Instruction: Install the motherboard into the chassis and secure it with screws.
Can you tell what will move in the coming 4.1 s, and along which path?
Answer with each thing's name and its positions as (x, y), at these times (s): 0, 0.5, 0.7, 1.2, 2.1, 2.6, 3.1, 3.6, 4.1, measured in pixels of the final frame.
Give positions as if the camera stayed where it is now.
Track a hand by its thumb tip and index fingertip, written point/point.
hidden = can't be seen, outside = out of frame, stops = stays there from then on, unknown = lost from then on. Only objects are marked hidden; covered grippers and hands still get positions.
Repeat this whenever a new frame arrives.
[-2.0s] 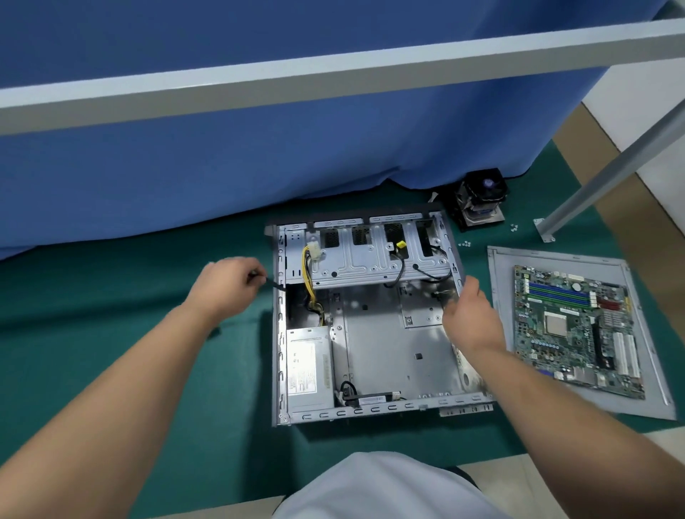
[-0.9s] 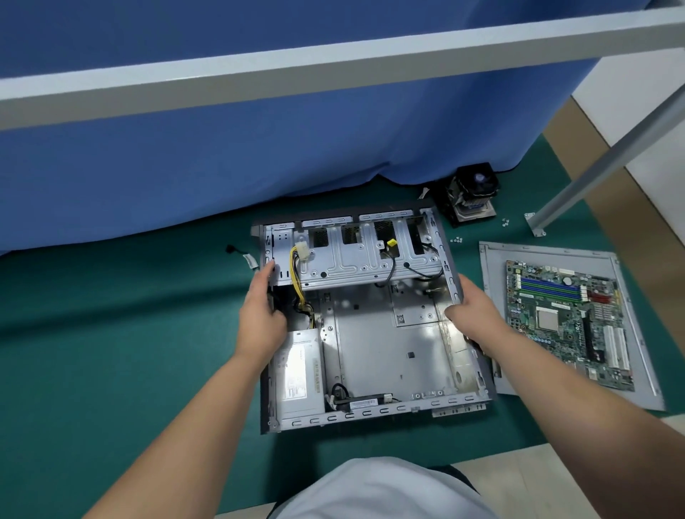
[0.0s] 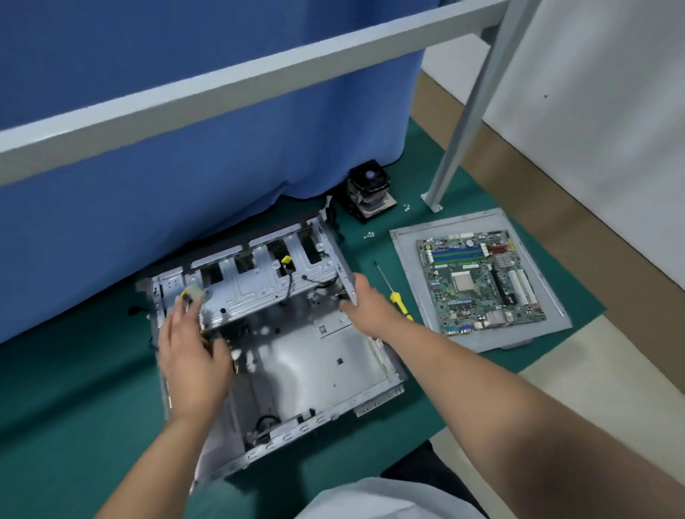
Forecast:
open metal computer chassis: (280, 348) (259, 336) stops
green motherboard: (481, 282) (481, 282) (482, 279) (474, 282) (452, 261) (336, 294) (246, 346) (249, 403) (281, 383)
left hand: (215, 345)/(204, 303) (415, 277)/(419, 256) (450, 286)/(439, 275) (452, 297)/(430, 291) (428, 261)/(420, 268) (303, 314)/(311, 308) (203, 364)/(221, 354) (208, 406)/(218, 392) (243, 384)/(248, 379)
right hand: (342, 300)/(352, 274) (475, 258)/(479, 250) (516, 276)/(529, 269) (514, 287)/(532, 282) (491, 260)/(507, 257) (386, 285)/(404, 274) (286, 409)/(274, 369) (288, 468)/(275, 425) (316, 416)/(322, 393)

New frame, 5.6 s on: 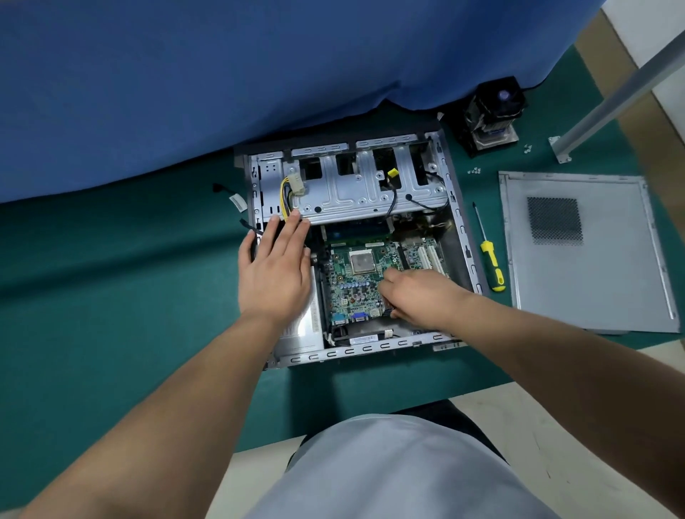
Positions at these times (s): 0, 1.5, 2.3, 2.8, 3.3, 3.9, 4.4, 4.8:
right hand: (401, 305)/(393, 293) (398, 323)/(391, 324) (419, 294)/(418, 296) (419, 293)/(417, 296) (416, 294)/(417, 296) (398, 247)/(400, 257) (401, 249)/(403, 257) (395, 247)/(402, 256)

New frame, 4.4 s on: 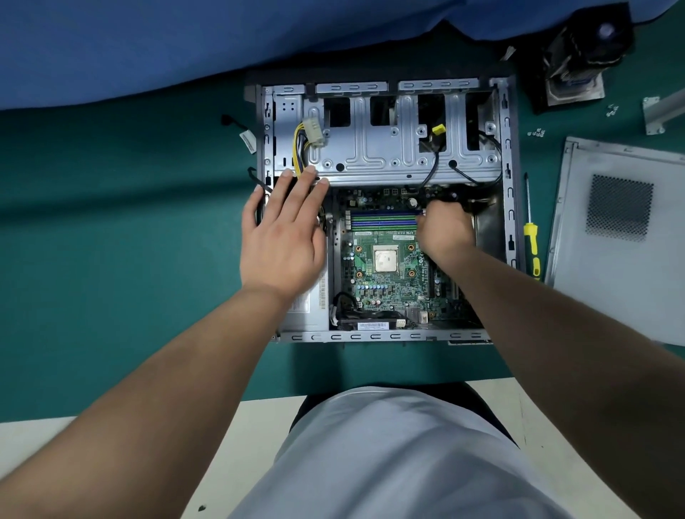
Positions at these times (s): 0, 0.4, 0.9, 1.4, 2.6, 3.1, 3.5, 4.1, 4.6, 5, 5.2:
green motherboard: (405, 261) (405, 261) (406, 261) (405, 260) (421, 280) (419, 276) (414, 267) (418, 272) stops
left hand: (310, 224)/(317, 180) (309, 224)/(316, 180) (309, 225)/(315, 181) (309, 226)/(315, 183) (342, 265)/(327, 263) (341, 241)/(333, 204) (334, 236)/(331, 192) (340, 236)/(332, 193) (458, 141)/(445, 105) (460, 142)/(450, 97) (457, 143)/(449, 99)
right hand: (431, 222)/(432, 231) (424, 218)/(430, 231) (384, 270)/(383, 238) (390, 270)/(384, 242) (486, 300)/(513, 302) (444, 292)/(447, 281) (420, 289)/(391, 255) (414, 271)/(403, 245) (576, 163)/(562, 163) (552, 139)/(547, 128) (543, 133)/(533, 128)

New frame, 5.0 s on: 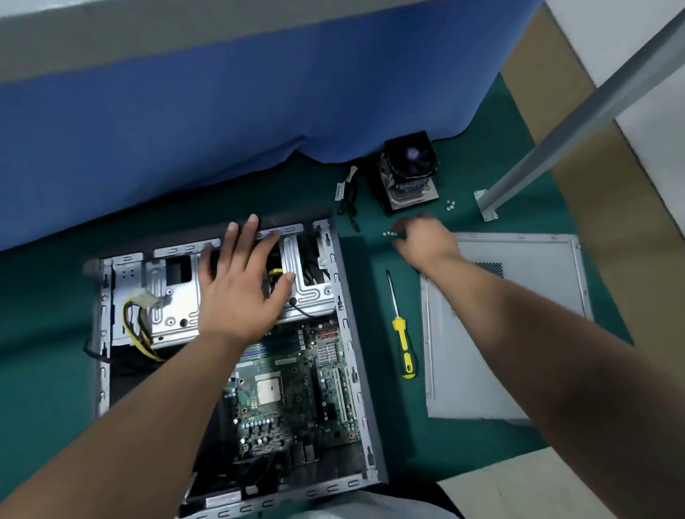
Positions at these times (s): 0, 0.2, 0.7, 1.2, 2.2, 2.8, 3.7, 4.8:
yellow and green screwdriver: (399, 324) (399, 324) (399, 324) (399, 324) (399, 324) (400, 325) (302, 366) (268, 356)
small silver screw: hidden hidden hidden (343, 305) (287, 339) (312, 339) (222, 329) (175, 370)
left hand: (285, 270)/(271, 232) (284, 271)/(271, 233) (283, 270)/(272, 232) (315, 307)/(316, 273) (287, 339)/(291, 345) (299, 343)/(307, 339) (221, 337)/(233, 327) (178, 371)/(200, 349)
right hand: (397, 240)/(394, 229) (391, 233)/(385, 229) (390, 232)/(383, 232) (343, 305)/(345, 298) (313, 333)/(288, 341) (396, 346)/(410, 335) (323, 383)/(310, 361) (309, 358)/(319, 329)

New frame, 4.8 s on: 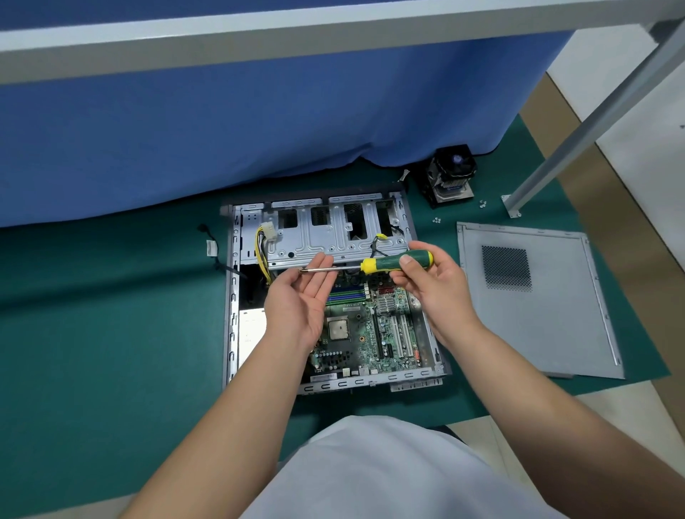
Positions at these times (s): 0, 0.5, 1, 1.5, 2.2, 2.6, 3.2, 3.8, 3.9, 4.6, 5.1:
yellow and green screwdriver: (368, 265) (364, 266) (352, 262) (307, 273) (286, 285) (285, 286) (286, 293) (281, 292) (284, 292) (285, 289) (287, 287)
small silver screw: (302, 270) (302, 270) (295, 272) (288, 297) (288, 308) hidden hidden hidden hidden hidden hidden
left hand: (300, 273)/(311, 265) (300, 276)/(304, 269) (286, 289)/(289, 277) (252, 295)/(257, 268) (252, 297)/(255, 262) (252, 297)/(254, 263) (273, 334)/(269, 305) stops
right hand: (404, 260)/(408, 246) (396, 256)/(400, 254) (386, 251)/(392, 244) (320, 262)/(324, 240) (296, 281)/(290, 258) (293, 283)/(287, 261) (293, 300)/(279, 274) (289, 282)/(281, 274) (279, 269)/(301, 267) (284, 291)/(298, 274) (295, 290)/(298, 275)

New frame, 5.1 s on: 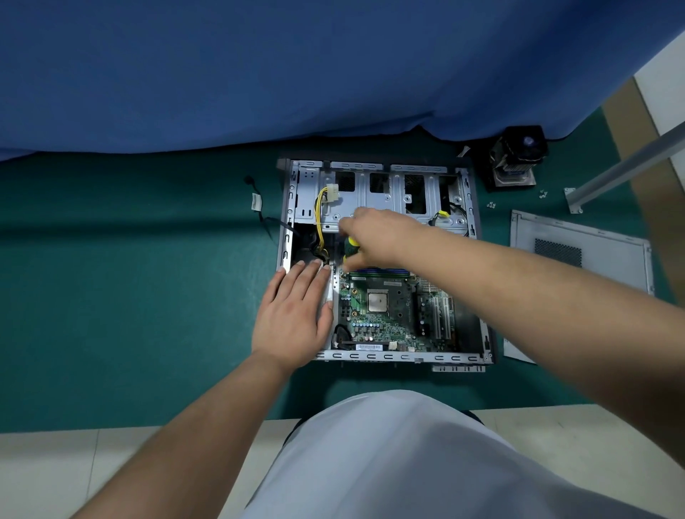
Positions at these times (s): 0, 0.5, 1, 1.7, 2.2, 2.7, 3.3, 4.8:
right hand: (351, 256)/(353, 242) (355, 258)/(345, 246) (353, 250)/(355, 243) (355, 254)/(352, 239) (343, 248)/(357, 247) (330, 248)/(361, 241) (351, 250)/(353, 244) (354, 247)/(355, 236)

